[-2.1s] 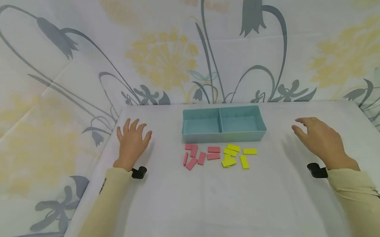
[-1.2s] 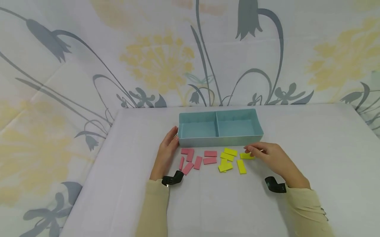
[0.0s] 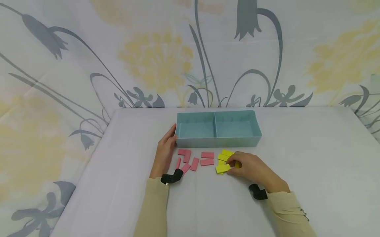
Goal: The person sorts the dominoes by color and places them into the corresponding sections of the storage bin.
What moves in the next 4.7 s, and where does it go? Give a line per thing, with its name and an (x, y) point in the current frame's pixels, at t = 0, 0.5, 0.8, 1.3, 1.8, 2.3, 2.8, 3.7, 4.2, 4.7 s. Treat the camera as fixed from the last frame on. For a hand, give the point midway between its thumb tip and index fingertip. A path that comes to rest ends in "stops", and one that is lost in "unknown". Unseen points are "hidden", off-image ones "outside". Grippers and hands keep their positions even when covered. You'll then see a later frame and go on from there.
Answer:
yellow domino: (223, 169) (226, 170) (231, 169) (230, 163) (233, 152) (240, 141) (245, 137) (252, 131) stops
right hand: (229, 169) (230, 163) (231, 161) (232, 160) (236, 151) (245, 142) (250, 137) (257, 131) stops

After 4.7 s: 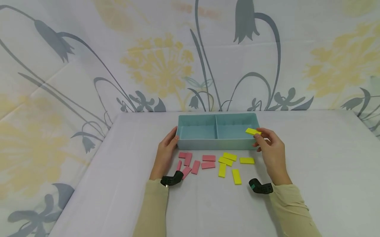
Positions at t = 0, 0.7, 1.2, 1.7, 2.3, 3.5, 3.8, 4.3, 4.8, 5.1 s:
right hand: (258, 131) (257, 131) (257, 133) (257, 135) (258, 139) (250, 154) (248, 157) stops

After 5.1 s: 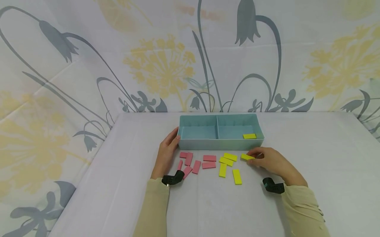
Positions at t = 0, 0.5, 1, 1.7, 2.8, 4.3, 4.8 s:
yellow domino: (248, 158) (247, 156) (246, 152) (242, 148) (238, 136) (253, 123) (253, 125)
right hand: (248, 158) (249, 157) (248, 153) (244, 151) (241, 138) (255, 125) (255, 127)

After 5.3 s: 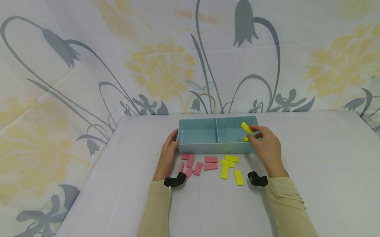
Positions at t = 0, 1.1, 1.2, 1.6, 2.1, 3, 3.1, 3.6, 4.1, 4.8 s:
yellow domino: (246, 128) (240, 132) (240, 131) (239, 131) (228, 142) stops
right hand: (249, 131) (242, 133) (242, 133) (242, 134) (241, 133) (245, 129) (247, 128) (243, 137) (237, 154) (233, 161)

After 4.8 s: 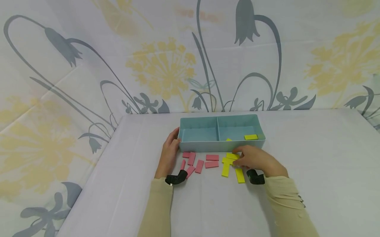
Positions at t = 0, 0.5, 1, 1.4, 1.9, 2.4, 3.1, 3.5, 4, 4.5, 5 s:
yellow domino: (233, 157) (233, 158) (232, 159) (228, 157) (225, 155) (228, 151) (231, 139) (234, 134) (239, 128) stops
right hand: (234, 159) (237, 161) (237, 162) (233, 158) (230, 152) (232, 147) (235, 136) (239, 131) (244, 127) stops

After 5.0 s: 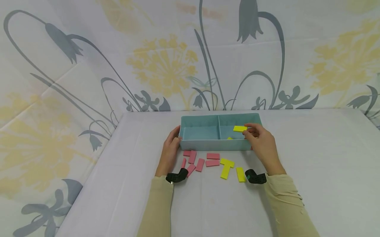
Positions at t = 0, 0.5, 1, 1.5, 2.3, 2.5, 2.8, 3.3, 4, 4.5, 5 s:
right hand: (245, 127) (245, 128) (244, 129) (244, 130) (246, 127) (245, 127) (240, 131) (233, 142) (230, 153) (230, 158) (230, 159)

